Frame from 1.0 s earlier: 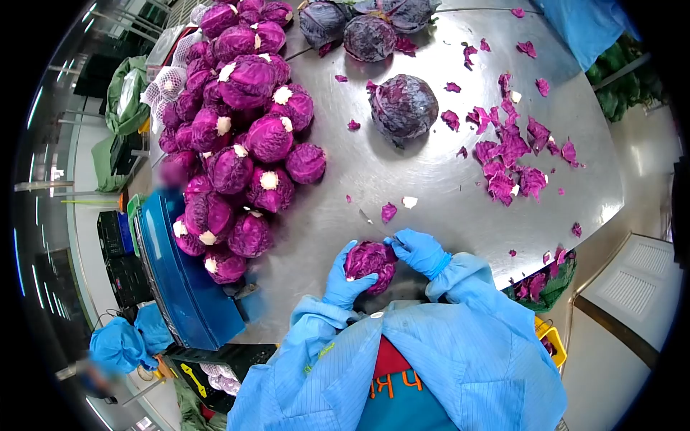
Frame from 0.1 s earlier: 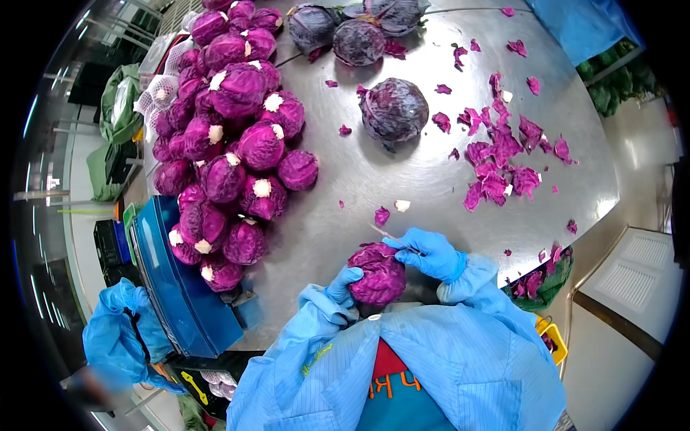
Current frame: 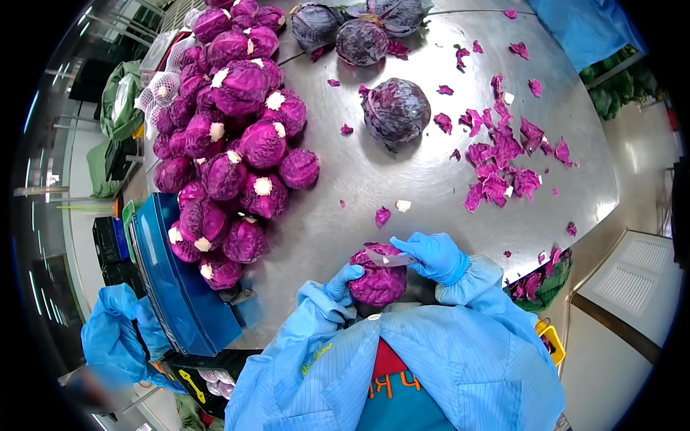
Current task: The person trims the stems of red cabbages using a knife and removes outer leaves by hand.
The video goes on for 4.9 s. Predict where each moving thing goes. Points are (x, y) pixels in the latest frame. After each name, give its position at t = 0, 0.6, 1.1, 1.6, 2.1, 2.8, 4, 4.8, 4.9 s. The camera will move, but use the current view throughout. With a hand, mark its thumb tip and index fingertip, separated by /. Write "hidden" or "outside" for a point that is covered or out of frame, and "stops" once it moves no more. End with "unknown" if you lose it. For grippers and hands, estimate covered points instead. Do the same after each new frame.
small peeled red cabbage: (377, 274) (394, 276) (396, 274) (402, 267) (405, 262) (375, 278) (379, 268) (389, 270) (389, 269)
curved steel knife: (399, 260) (402, 255) (405, 251) (455, 236) (403, 253) hidden (459, 224) (408, 242) (410, 242)
torn purple cabbage leaf: (381, 250) (462, 115) stops
small purple leaf strip: hidden hidden hidden (432, 252) (433, 170) stops
left hand: (363, 274)/(389, 259) (396, 298)/(394, 240) (401, 300)/(408, 253) (405, 287)/(395, 242) (410, 280)/(403, 251) (375, 296)/(377, 248) (380, 290)/(374, 245) (389, 292)/(385, 244) (389, 292)/(386, 243)
right hand: (403, 258)/(394, 242) (403, 252)/(392, 236) (408, 270)/(410, 261) (439, 239)/(441, 231) (406, 286)/(406, 270) (394, 259)/(381, 247) (448, 250)/(444, 246) (404, 270)/(403, 254) (406, 269)/(404, 257)

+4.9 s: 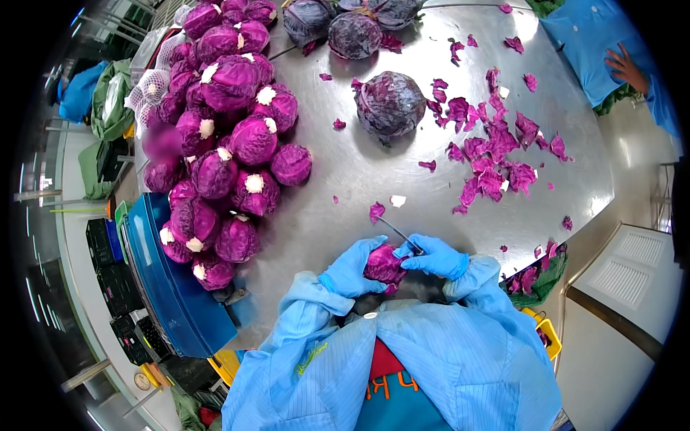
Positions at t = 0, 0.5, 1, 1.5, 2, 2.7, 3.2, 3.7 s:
small peeled red cabbage: (385, 266) (389, 259) (397, 262) (403, 259) (395, 256) (401, 259) (380, 257) (379, 258)
curved steel knife: (405, 238) (412, 232) (436, 242) (422, 241) (448, 233) (417, 250) (466, 226) (408, 235)
small purple leaf scrap: hidden hidden hidden (418, 251) (446, 205) stops
left hand: (385, 289)/(381, 240) (395, 281)/(379, 233) (403, 283)/(389, 236) (406, 275)/(390, 234) (401, 267)/(383, 231) (408, 271)/(397, 235) (381, 268)/(374, 231) (379, 273)/(373, 232)
right hand: (402, 265)/(400, 254) (409, 255)/(413, 246) (418, 262)/(419, 246) (423, 256)/(426, 245) (431, 237)/(434, 220) (422, 252)/(413, 235) (448, 228)/(449, 211) (401, 253)/(403, 243)

